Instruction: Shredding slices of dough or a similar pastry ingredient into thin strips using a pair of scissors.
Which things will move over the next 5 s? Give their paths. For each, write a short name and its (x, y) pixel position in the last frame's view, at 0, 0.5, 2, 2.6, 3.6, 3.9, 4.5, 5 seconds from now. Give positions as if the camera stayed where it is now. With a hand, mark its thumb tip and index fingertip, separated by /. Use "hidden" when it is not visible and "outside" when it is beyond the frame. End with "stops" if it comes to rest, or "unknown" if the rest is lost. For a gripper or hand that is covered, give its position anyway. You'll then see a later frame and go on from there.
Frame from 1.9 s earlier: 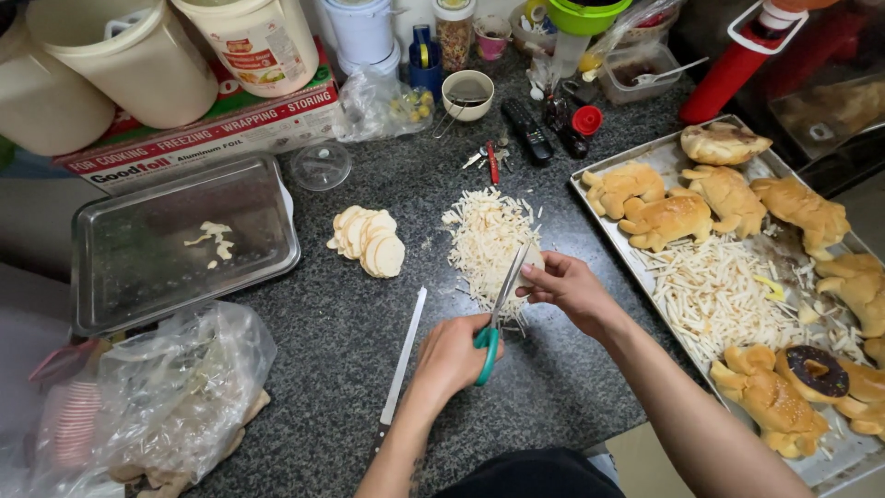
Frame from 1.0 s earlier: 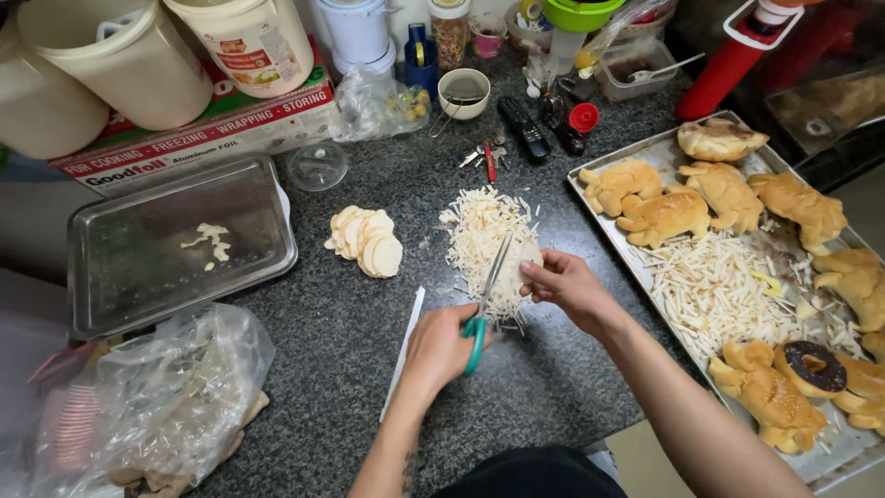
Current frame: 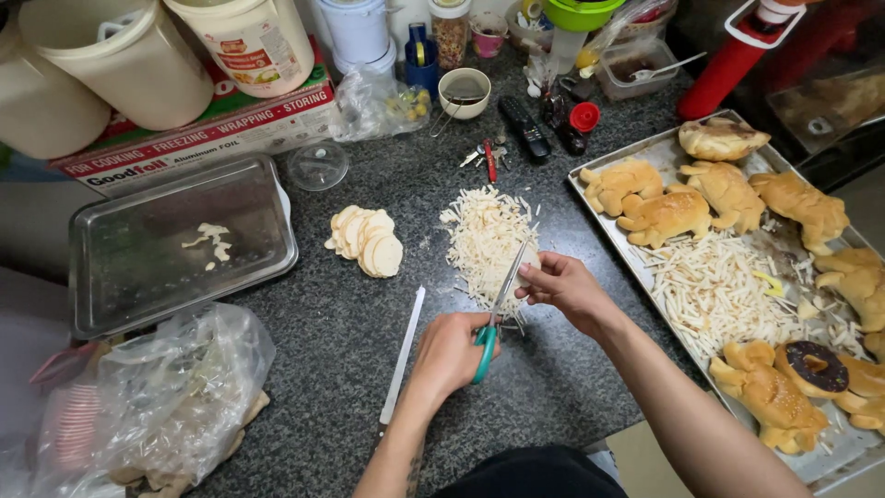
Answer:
left hand: (498, 343)/(497, 343) (491, 342)/(488, 321) (493, 340)/(491, 327) (498, 348)/(494, 328) (492, 342)/(485, 321) (499, 347)/(496, 334) (497, 345)/(499, 335) (489, 341)/(481, 319)

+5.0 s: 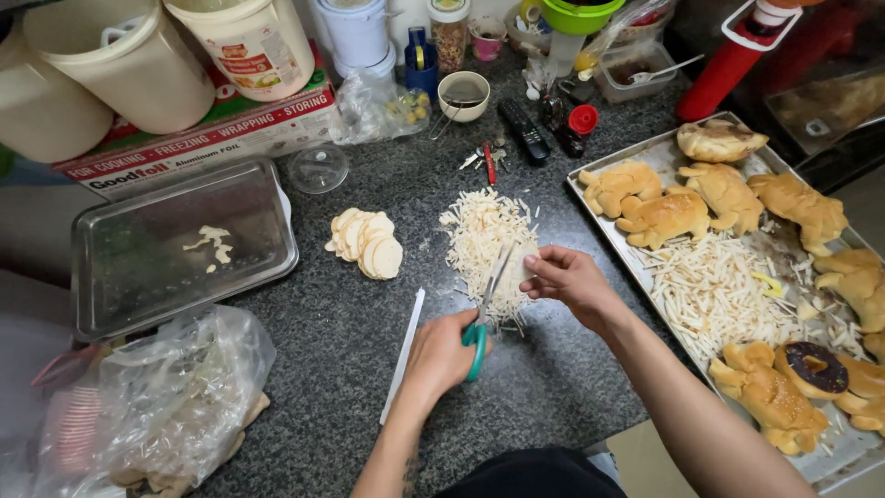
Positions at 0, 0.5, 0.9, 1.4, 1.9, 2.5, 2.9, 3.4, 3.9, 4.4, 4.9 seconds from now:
left hand: (489, 342)/(481, 320) (496, 347)/(494, 336) (499, 343)/(497, 345) (495, 349)/(488, 325) (498, 349)/(495, 345) (498, 339)/(491, 339) (500, 349)/(494, 335) (500, 346)/(494, 344) (497, 345)/(496, 345) (494, 347)/(490, 329) (497, 346)/(490, 351)

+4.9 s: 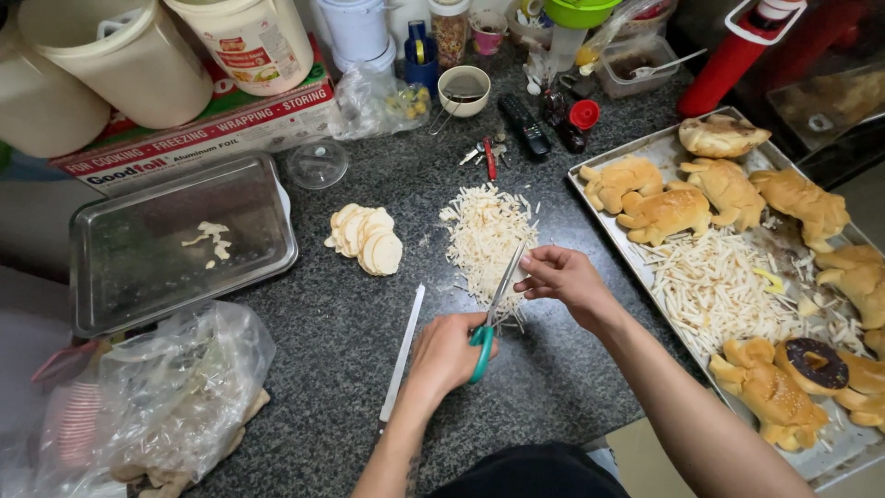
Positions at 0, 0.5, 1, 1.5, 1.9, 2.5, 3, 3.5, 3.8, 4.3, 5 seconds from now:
left hand: (496, 342)/(489, 347) (495, 339)/(491, 343) (493, 343)/(485, 320) (493, 346)/(488, 345) (497, 345)/(491, 349) (500, 346)/(490, 322) (496, 346)/(488, 351) (498, 342)/(492, 346) (488, 339)/(484, 337) (496, 345)/(491, 337) (498, 345)/(489, 352)

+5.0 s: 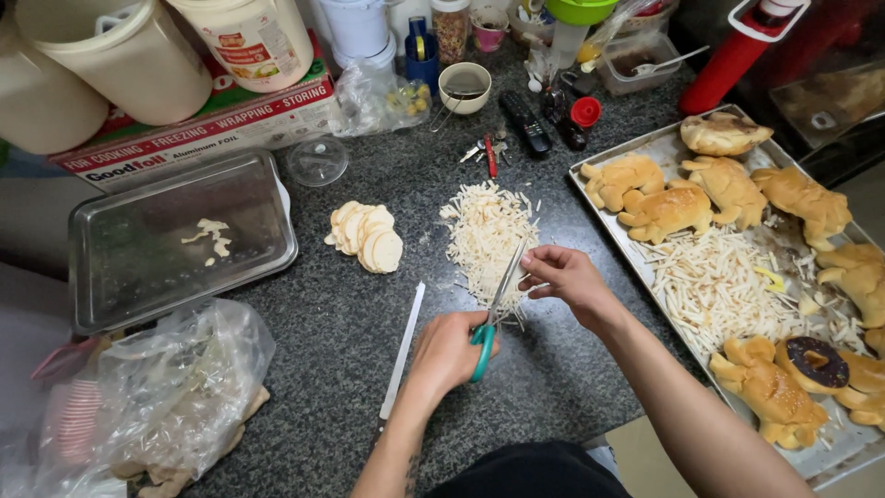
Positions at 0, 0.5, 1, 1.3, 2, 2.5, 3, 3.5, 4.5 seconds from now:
left hand: (499, 342)/(490, 350) (497, 336)/(494, 335) (498, 343)/(492, 340) (499, 341)/(490, 341) (494, 344)/(490, 349) (489, 338)/(485, 329) (499, 339)/(491, 341) stops

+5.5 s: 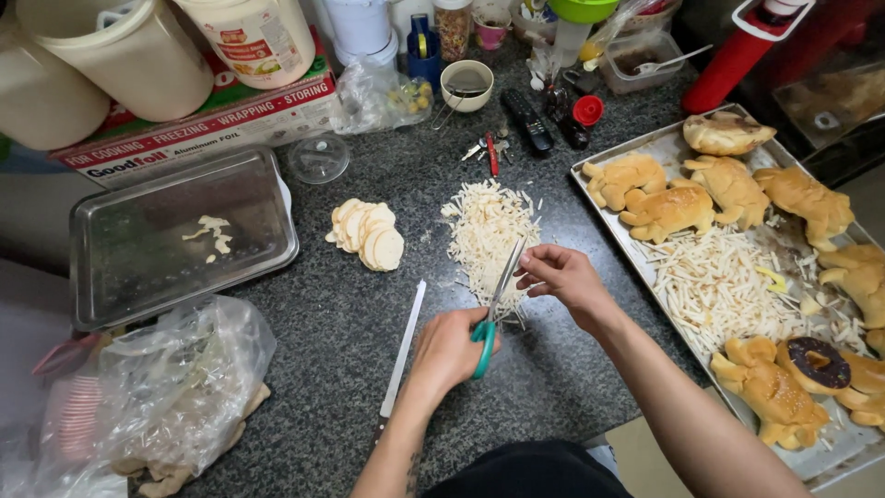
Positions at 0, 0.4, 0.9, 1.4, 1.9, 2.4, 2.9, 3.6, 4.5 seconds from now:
left hand: (502, 339)/(494, 337) (501, 337)/(497, 336) (494, 340)/(485, 317) (499, 337)/(491, 342) (493, 337)/(488, 332) (501, 339)/(493, 343) (502, 338)/(495, 341) (507, 337)/(492, 342) (500, 336)/(490, 332)

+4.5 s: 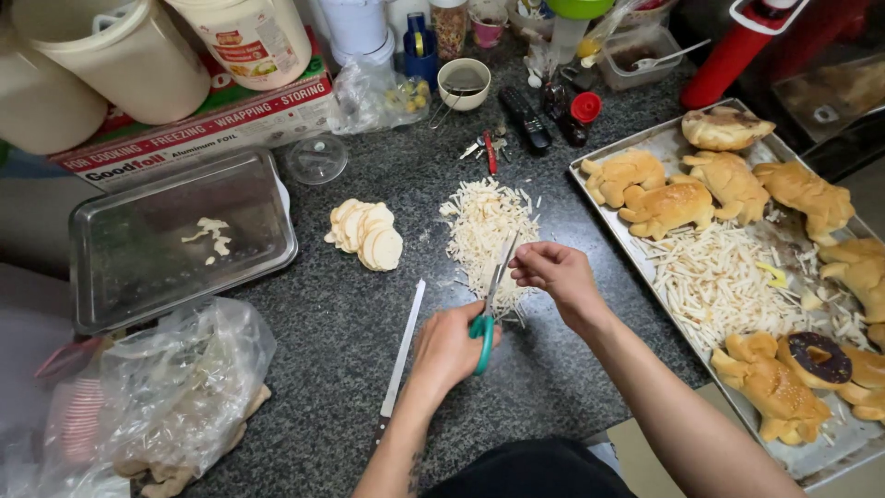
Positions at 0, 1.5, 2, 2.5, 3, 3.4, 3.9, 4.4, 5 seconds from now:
teal-handled scissors: (489, 303) (493, 305) (493, 305) (494, 306) (467, 298) (446, 305) (401, 303) (412, 295) (413, 304)
round dough slice: (387, 249) (387, 249) (387, 249) (387, 249) (387, 249) (387, 249) (387, 249) (484, 241) (548, 231)
left hand: (499, 334)/(489, 331) (501, 335)/(491, 328) (503, 334)/(495, 338) (504, 334)/(496, 338) (452, 330)/(444, 289) (437, 326)/(428, 283) (402, 336)/(374, 292) (412, 326)/(386, 282) (425, 315)/(408, 288)
right hand: (518, 250)/(517, 253) (518, 252)/(518, 256) (515, 255)/(515, 257) (518, 256)/(517, 261) (519, 255)/(514, 228) (530, 274)/(549, 235) (488, 258)/(496, 210) (490, 255)/(494, 242) (539, 235)/(538, 229)

